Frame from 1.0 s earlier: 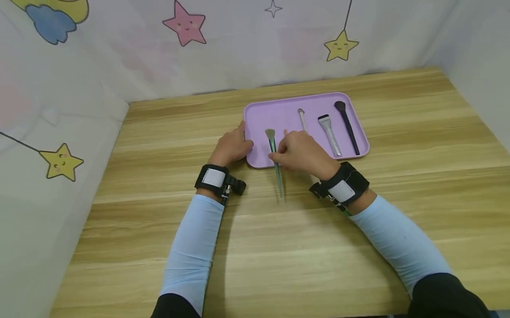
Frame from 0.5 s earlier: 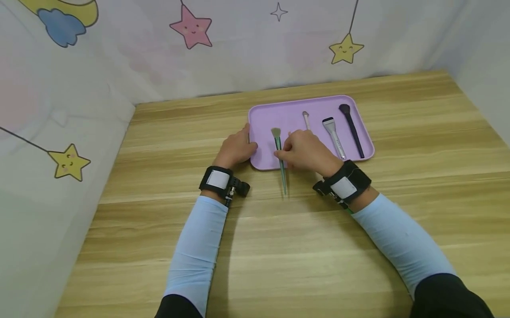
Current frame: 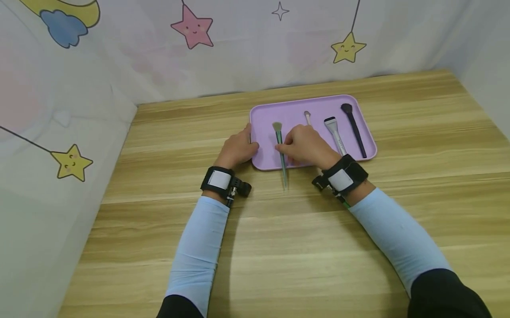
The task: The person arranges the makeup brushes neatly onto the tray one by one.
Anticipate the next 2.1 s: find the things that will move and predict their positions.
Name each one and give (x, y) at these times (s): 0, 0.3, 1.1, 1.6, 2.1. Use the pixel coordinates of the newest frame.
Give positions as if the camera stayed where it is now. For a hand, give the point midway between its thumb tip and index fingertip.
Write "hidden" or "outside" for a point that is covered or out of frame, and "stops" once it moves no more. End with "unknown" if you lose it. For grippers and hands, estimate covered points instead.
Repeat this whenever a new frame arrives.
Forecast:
green-handled makeup brush: (282, 156) (280, 152) (276, 144) (273, 139) (271, 142)
right hand: (276, 152) (275, 149) (271, 143) stops

